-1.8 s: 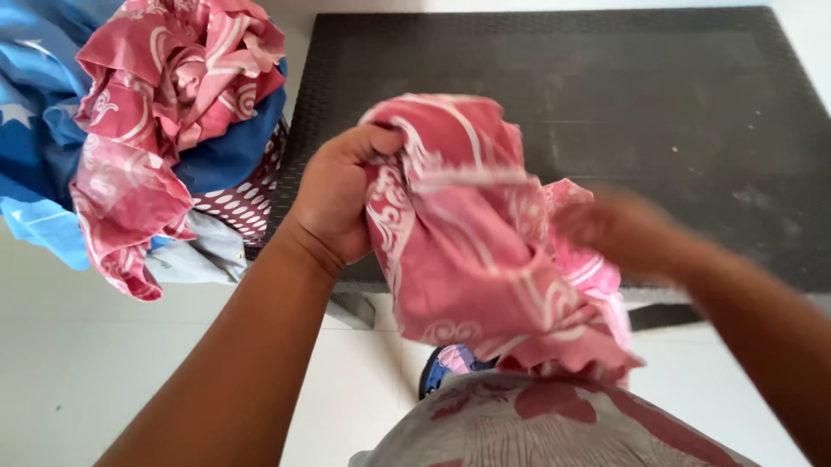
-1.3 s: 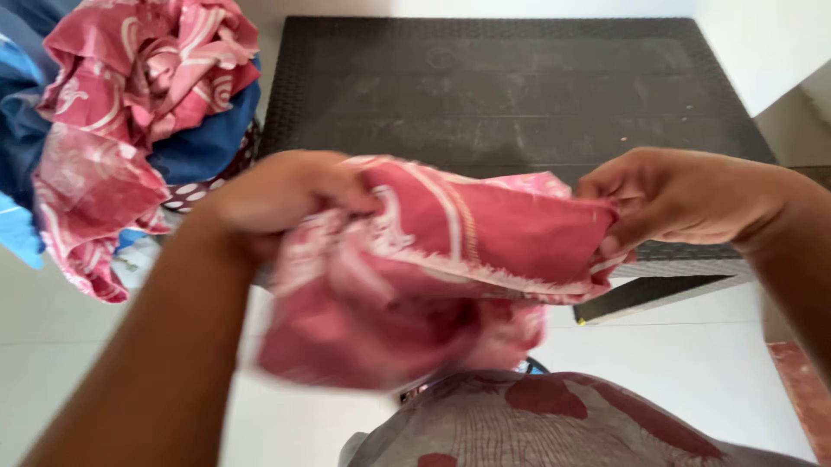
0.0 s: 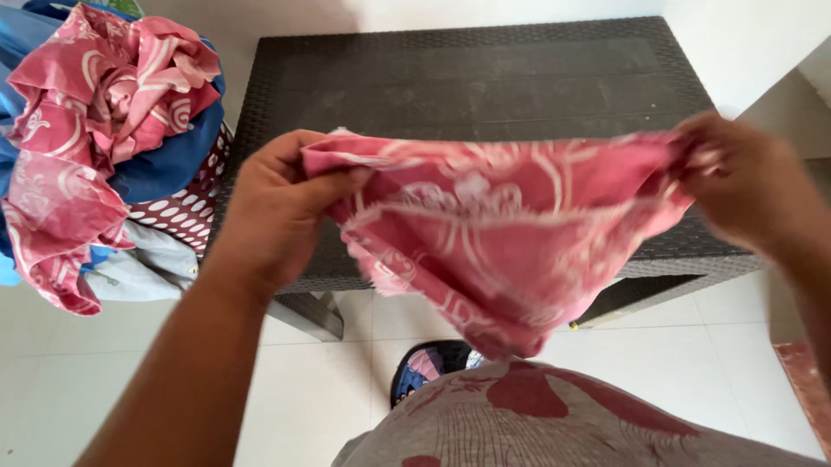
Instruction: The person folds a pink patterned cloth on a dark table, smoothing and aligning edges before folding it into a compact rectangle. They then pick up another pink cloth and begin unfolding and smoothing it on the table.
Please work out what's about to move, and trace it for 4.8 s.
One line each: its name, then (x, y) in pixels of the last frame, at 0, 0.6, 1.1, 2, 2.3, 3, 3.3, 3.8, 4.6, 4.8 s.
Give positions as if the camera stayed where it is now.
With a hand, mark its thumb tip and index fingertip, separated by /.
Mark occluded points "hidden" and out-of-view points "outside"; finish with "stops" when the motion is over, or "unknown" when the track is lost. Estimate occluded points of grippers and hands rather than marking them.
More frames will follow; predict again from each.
pink cloth with white swirl pattern: (493, 227) (491, 280) (485, 290) (521, 292) (530, 296) (525, 281) (515, 275) (519, 282) (475, 248) (485, 244)
left hand: (361, 174)/(353, 155) (447, 151)/(469, 177) (426, 185)/(419, 142) (486, 183)/(521, 216) (521, 203)/(535, 215) (525, 190)/(531, 202) (489, 180)/(500, 182) (526, 212)/(517, 202) (348, 194)/(353, 190) (348, 169)/(344, 170)
right hand: (677, 181)/(672, 160) (509, 190)/(504, 179) (567, 212)/(548, 207) (551, 213)/(538, 204) (561, 216)/(548, 214) (560, 197)/(548, 193) (554, 197)/(545, 195) (542, 184)/(543, 182) (631, 212)/(619, 197) (644, 204)/(643, 190)

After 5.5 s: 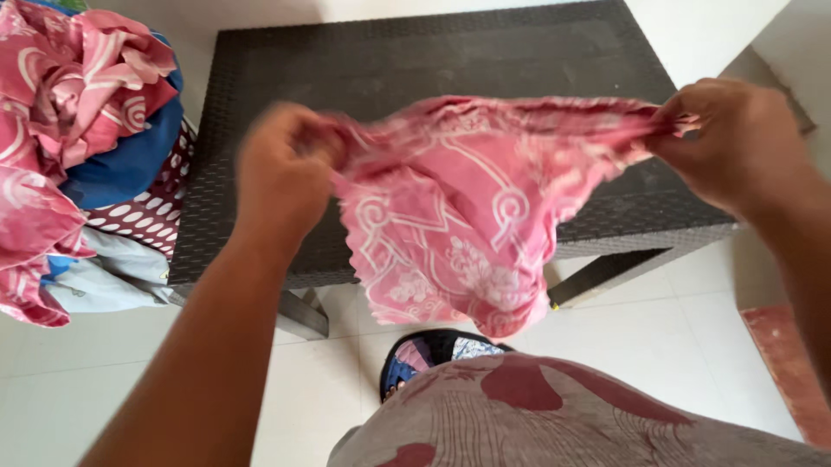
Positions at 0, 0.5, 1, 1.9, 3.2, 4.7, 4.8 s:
pink cloth with white swirl pattern: (467, 201) (464, 218) (444, 206) (405, 223) (488, 205) (498, 213) (489, 204)
left hand: (322, 129)/(317, 128) (341, 123)/(334, 112) (405, 79)/(419, 71) (246, 82)/(296, 91) (309, 178)/(315, 161) (371, 141)/(410, 143) (366, 136)/(399, 143)
right hand: (666, 128)/(678, 117) (641, 119)/(623, 116) (508, 261)/(501, 247) (584, 282)/(595, 249) (643, 113)/(639, 115) (669, 107)/(614, 113) (633, 145)/(600, 149)

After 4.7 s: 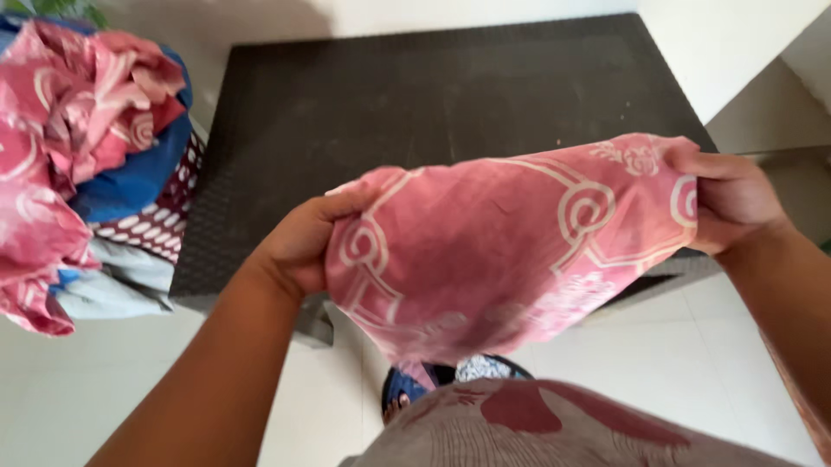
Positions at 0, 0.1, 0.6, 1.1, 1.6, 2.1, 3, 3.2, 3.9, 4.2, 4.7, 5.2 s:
pink cloth with white swirl pattern: (500, 246) (491, 235) (471, 125) (477, 165) (469, 164) outside (450, 180) (452, 180) (446, 158) (442, 169) (447, 166) (452, 167)
left hand: (368, 175)/(410, 174) (364, 169)/(399, 173) (339, 49)/(367, 54) (416, 125)/(417, 128) (378, 76)/(374, 69) outside (366, 238)/(342, 225) (366, 193)/(366, 209) (364, 134)/(365, 133) (367, 156)/(358, 162) (366, 212)/(346, 219) (374, 208)/(370, 215)
right hand: (680, 142)/(622, 143) (642, 177)/(608, 178) (623, 50)/(590, 50) (555, 94)/(547, 94) (552, 49)/(549, 52) outside (552, 221)/(549, 227) (532, 155)/(531, 165) (537, 88)/(531, 83) (534, 109)/(547, 111) (550, 210)/(556, 200) (554, 211)/(554, 220)

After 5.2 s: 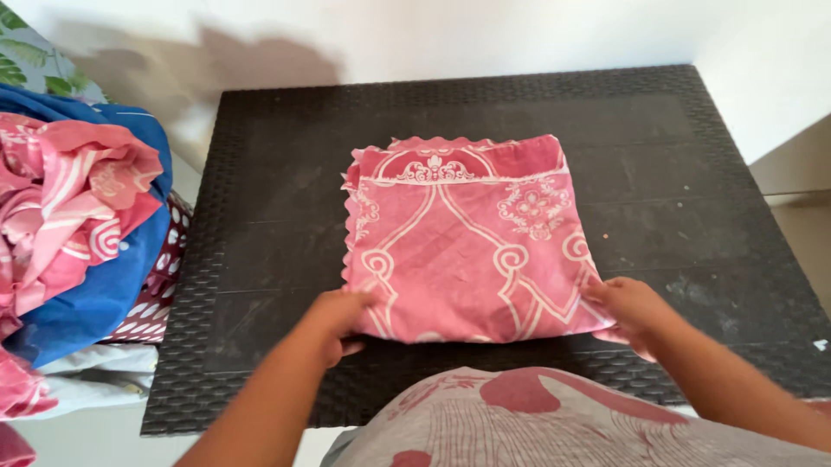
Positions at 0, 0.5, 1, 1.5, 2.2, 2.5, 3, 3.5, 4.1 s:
pink cloth with white swirl pattern: (467, 241) (492, 128) (456, 256) (470, 202) (446, 186) (446, 186) (450, 198) (457, 170) (536, 151)
left hand: (378, 300)/(374, 303) (337, 111)/(341, 110) (342, 327)/(342, 314) (330, 172)/(324, 180) (432, 192)/(420, 153) (431, 201)/(408, 165) (350, 215)/(314, 216) (395, 141)/(405, 132) (656, 193)/(643, 185)
right hand: (586, 292)/(585, 298) (684, 91)/(677, 73) (620, 324)/(593, 309) (603, 175)/(599, 175) (443, 201)/(442, 162) (494, 184)/(502, 149) (556, 188)/(581, 159) (547, 179)/(536, 180) (585, 187)/(538, 209)

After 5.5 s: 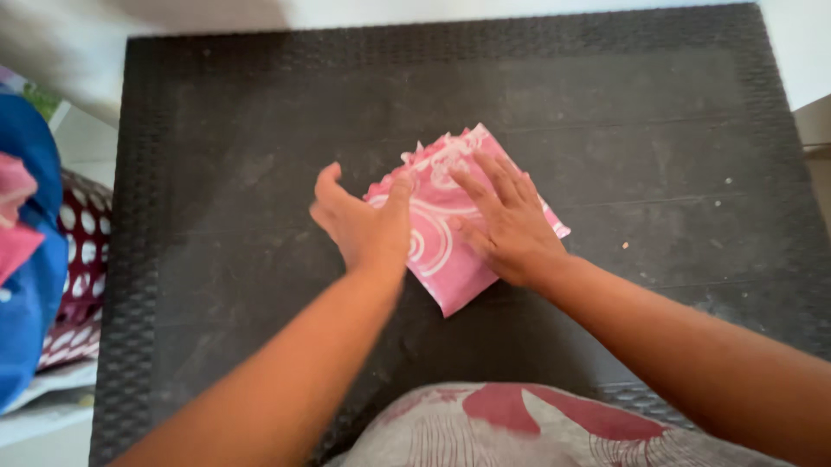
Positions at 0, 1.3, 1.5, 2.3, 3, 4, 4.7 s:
pink cloth with white swirl pattern: (464, 218) (490, 225) (504, 226) (573, 45) (537, 52) stops
darker pink cloth with white swirl pattern: (16, 221) (16, 221) (16, 221) (16, 221) (16, 221) (19, 181) (337, 193)
left hand: (405, 176)/(329, 167) (477, 262)/(443, 196) (463, 265)/(424, 261) (520, 83)/(483, 43) (478, 126)/(457, 84) outside (284, 345)/(229, 272)
right hand: (462, 228)/(461, 173) (548, 244)/(568, 214) (563, 229)/(580, 224) (625, 77)/(621, 55) (583, 158)/(602, 129) (225, 300)/(217, 244) (410, 109)/(374, 90)

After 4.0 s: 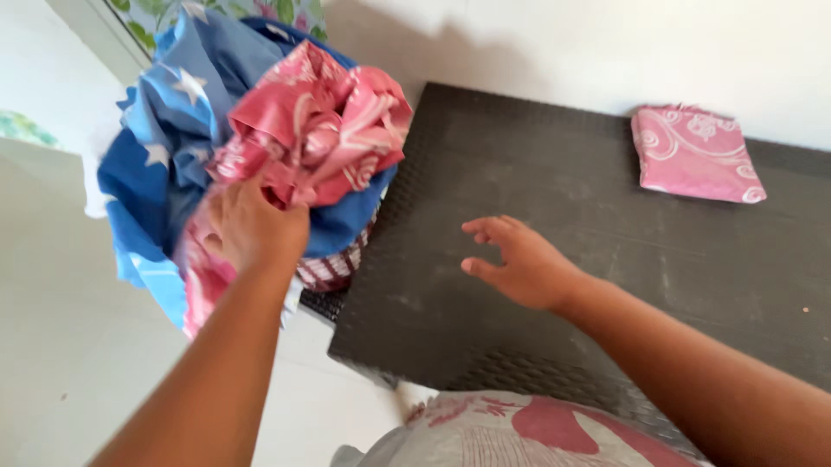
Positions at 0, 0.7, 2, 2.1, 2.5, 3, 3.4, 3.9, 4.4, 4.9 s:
darker pink cloth with white swirl pattern: (305, 149) (535, 218) (584, 261) (577, 268) (573, 269) (598, 284) (579, 284) (572, 276) stops
left hand: (304, 194)/(266, 164) (513, 307)/(489, 241) (631, 255)/(625, 230) (740, 282)/(710, 249) (661, 283)/(657, 280) (583, 203)/(569, 199) (693, 272)/(685, 280) (782, 213)/(785, 245) (740, 282)/(724, 280) (767, 264)/(742, 278)
right hand: (466, 264)/(466, 224) (683, 164)/(650, 148) outside outside outside outside (745, 349)/(706, 321) (692, 307)/(663, 308) (708, 283)/(715, 285) (709, 312)/(694, 287)

